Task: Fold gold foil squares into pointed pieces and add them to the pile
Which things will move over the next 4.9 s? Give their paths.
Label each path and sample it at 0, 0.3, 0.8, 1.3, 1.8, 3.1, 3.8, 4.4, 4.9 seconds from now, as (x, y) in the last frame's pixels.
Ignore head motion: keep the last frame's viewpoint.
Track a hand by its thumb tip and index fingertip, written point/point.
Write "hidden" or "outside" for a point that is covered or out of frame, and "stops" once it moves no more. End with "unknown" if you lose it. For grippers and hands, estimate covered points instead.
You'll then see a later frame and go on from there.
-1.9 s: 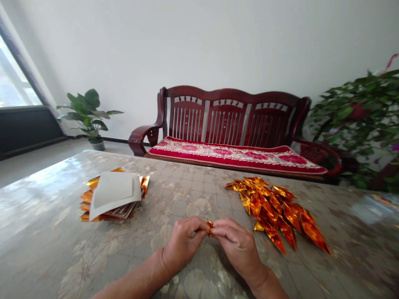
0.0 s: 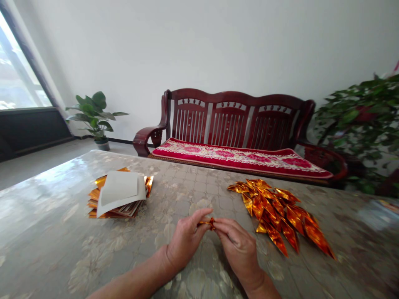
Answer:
folded gold foil piece: (211, 223) (211, 225) (211, 228) (211, 220) (212, 218) (212, 223) (211, 217) (210, 210) (211, 214)
left hand: (208, 224)/(212, 211) (208, 226)/(214, 213) (209, 227)/(218, 217) (201, 220)/(210, 214) (198, 221)/(206, 213) (203, 223)/(210, 227) (196, 216)/(198, 208) (199, 215)/(202, 210) (201, 216)/(206, 212)
right hand: (218, 227)/(211, 225) (219, 228)/(211, 227) (217, 227)/(209, 227) (222, 224)/(213, 224) (223, 222)/(214, 222) (224, 227)/(212, 226) (226, 224)/(213, 220) (227, 221)/(221, 207) (226, 216)/(221, 209)

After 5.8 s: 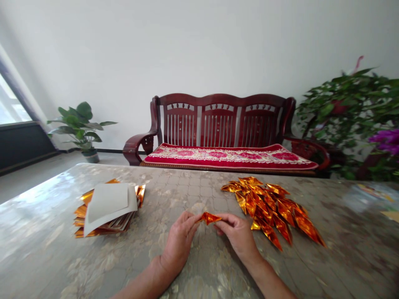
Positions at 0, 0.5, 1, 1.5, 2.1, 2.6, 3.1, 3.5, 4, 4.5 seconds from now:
folded gold foil piece: (209, 218) (207, 219) (204, 220) (206, 223) (206, 224) stops
left hand: (198, 221)/(206, 216) (196, 219)/(203, 218) (197, 218)/(201, 220) (198, 223)/(201, 220) (197, 219)/(205, 219) (200, 219)/(202, 233) (201, 220)/(200, 238) (201, 221)/(202, 237) (202, 224)/(203, 239) (203, 226)/(204, 239)
right hand: (215, 220)/(212, 217) (217, 221)/(212, 217) (212, 222)/(210, 225) (214, 224)/(209, 223) (215, 221)/(210, 223) (215, 220)/(212, 226) (212, 219)/(212, 228) (213, 220)/(212, 228) (213, 223)/(211, 231) (213, 224)/(210, 232)

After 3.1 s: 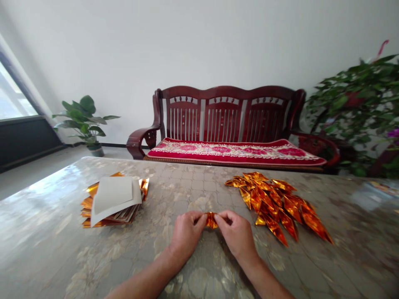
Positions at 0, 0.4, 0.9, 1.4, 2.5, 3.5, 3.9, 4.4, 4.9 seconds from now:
folded gold foil piece: (211, 220) (211, 221) (211, 223) (211, 221) (212, 218) (210, 216) (211, 211) (213, 211) (210, 209)
left hand: (205, 214)/(204, 232) (205, 215)/(206, 231) (207, 218)/(207, 233) (207, 220)/(209, 233) (202, 215)/(203, 227) (203, 203)/(204, 221) (194, 197)/(203, 207) (205, 212)/(207, 213) (203, 208)/(203, 211)
right hand: (217, 214)/(217, 222) (217, 215)/(216, 223) (217, 217)/(215, 225) (217, 219)/(214, 226) (226, 210)/(218, 210) (218, 219)/(212, 213) (221, 215)/(216, 220) (220, 214)/(218, 221) (219, 216)/(213, 208)

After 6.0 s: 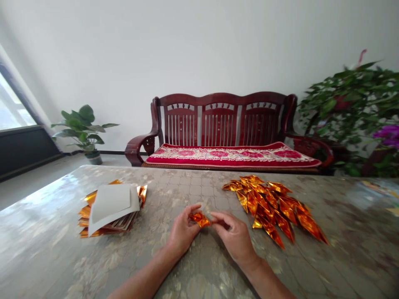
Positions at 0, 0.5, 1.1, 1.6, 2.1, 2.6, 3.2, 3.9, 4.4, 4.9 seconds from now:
left hand: (204, 223)/(200, 207) (197, 225)/(198, 205) (193, 229)/(202, 208) (197, 223)/(204, 214) (204, 226)/(207, 221) (200, 224)/(201, 215) (204, 226)/(206, 223) (206, 225)/(206, 230) stops
right hand: (216, 223)/(209, 216) (213, 224)/(212, 222) (214, 223)/(210, 223) (217, 220)/(214, 222) (211, 224)/(209, 225) (211, 224)/(208, 226) (212, 224)/(210, 226) (212, 225)/(210, 227) (212, 225)/(211, 228) (216, 226)/(214, 233)

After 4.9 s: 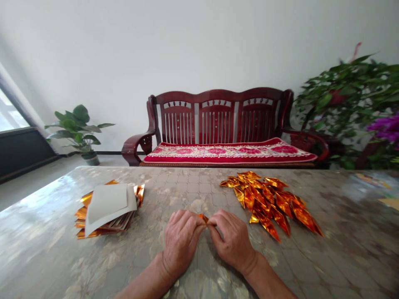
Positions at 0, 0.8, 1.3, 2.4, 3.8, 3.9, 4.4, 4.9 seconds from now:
folded gold foil piece: (203, 219) (200, 213) (208, 208) (206, 209) (199, 222) (200, 219) (239, 183) (266, 170)
left hand: (202, 222)/(203, 228) (200, 221)/(202, 224) (188, 210)/(189, 199) (193, 208)/(198, 208) (197, 214)/(195, 207) (195, 212)/(193, 204) (194, 210)/(192, 202) (196, 214)/(195, 207)
right hand: (213, 223)/(211, 229) (209, 224)/(207, 223) (218, 209)/(220, 213) (215, 210)/(215, 212) (211, 228)/(206, 229) (211, 226)/(207, 227) (252, 190)/(246, 187) (277, 171)/(270, 169)

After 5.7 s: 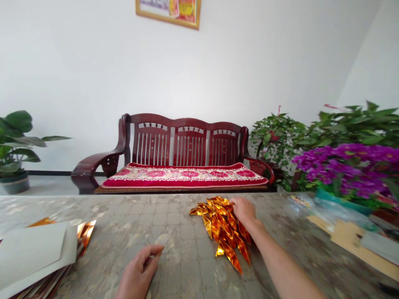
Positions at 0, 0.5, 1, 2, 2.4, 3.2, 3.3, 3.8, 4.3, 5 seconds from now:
folded gold foil piece: (232, 257) (232, 257) (232, 257) (230, 253) (199, 274) (183, 272) (182, 273) (181, 281) (180, 281) (180, 276)
left hand: (159, 253)/(161, 249) (159, 256)/(162, 249) (158, 257)/(161, 249) (157, 257)/(162, 251) (173, 276)/(181, 259) (170, 274)/(176, 276) (171, 276)/(176, 279) (177, 285)/(183, 286) (175, 284)/(177, 290) (172, 279)/(176, 283)
right hand: (236, 205)/(229, 203) (241, 205)/(232, 202) (207, 244)/(194, 244) (242, 254)/(237, 252) (213, 268)/(209, 271) (203, 273)/(192, 265) (200, 272)/(191, 272) (193, 280)/(189, 285) (191, 283)/(186, 289) (191, 278)/(186, 282)

